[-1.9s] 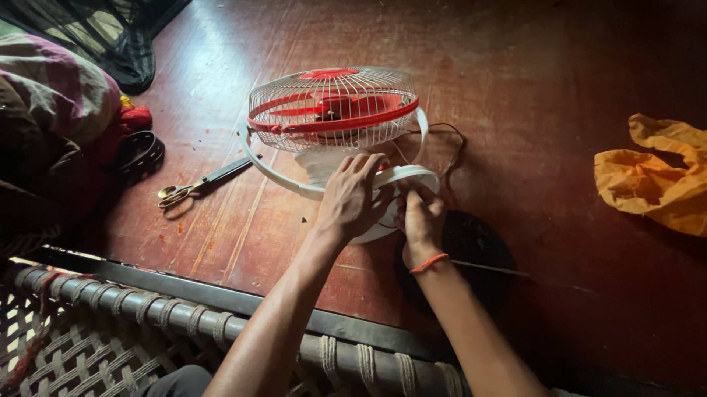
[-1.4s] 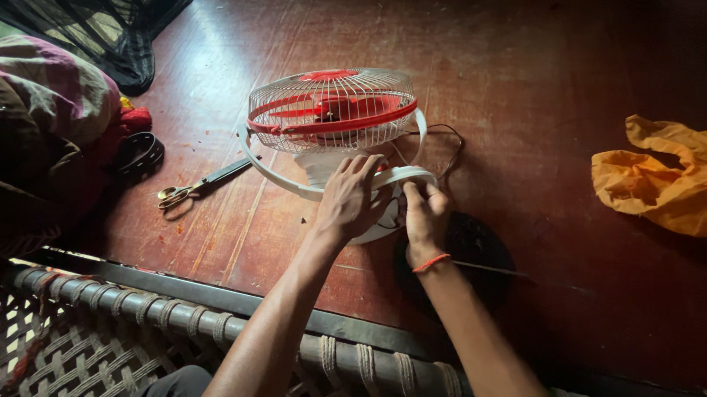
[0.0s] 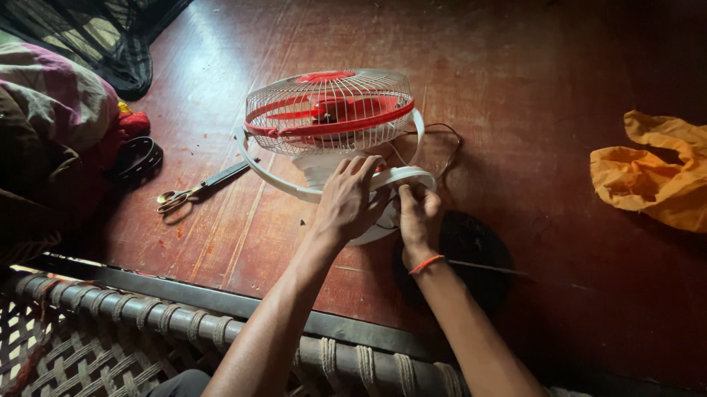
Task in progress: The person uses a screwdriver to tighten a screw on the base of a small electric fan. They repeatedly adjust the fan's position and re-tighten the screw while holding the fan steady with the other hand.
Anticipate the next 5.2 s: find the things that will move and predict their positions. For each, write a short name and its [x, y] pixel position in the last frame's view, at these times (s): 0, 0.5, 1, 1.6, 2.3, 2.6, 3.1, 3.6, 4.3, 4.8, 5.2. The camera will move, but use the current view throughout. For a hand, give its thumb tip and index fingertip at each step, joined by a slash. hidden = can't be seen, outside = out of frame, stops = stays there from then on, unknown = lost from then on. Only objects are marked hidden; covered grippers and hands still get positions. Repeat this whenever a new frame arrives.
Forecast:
small red and white electric fan: [335, 140] [336, 140] [335, 139] [332, 141] [325, 144] stops
right hand: [404, 188]/[396, 188] [402, 189]/[404, 176] [397, 184]/[406, 176] [417, 192]/[413, 186] [445, 244]/[444, 234] [446, 233]/[443, 231] [456, 260]/[445, 227] [466, 260]/[438, 251] [485, 250]/[470, 217] [454, 251]/[442, 225] [446, 248]/[428, 218]

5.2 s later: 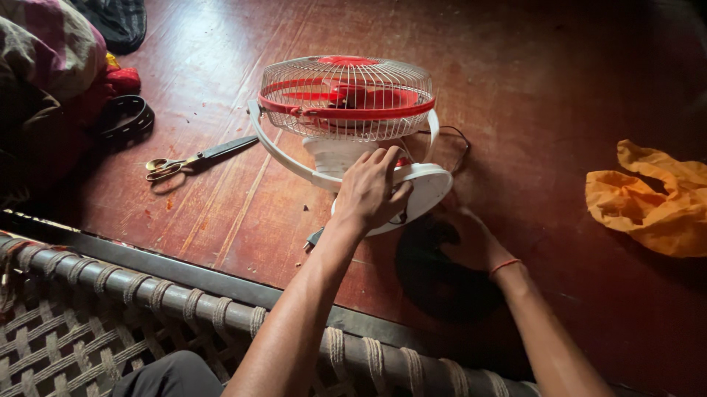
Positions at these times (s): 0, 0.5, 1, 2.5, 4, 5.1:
right hand: [448, 245]/[434, 214] [470, 244]/[463, 237] [449, 247]/[435, 206] [433, 248]/[435, 235] [478, 238]/[474, 234] [455, 272]/[448, 254]

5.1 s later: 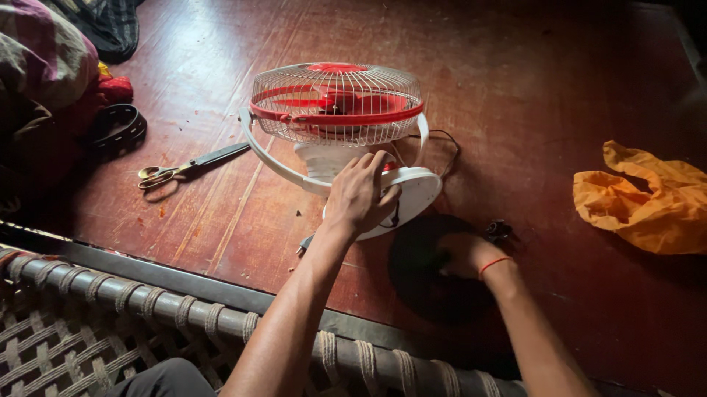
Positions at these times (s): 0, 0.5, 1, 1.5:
green-handled screwdriver: [451, 260] [538, 272] [525, 273] [525, 273]
right hand: [449, 274]/[443, 257] [534, 255]/[537, 261] [517, 242]/[525, 242] [454, 260]/[473, 225]

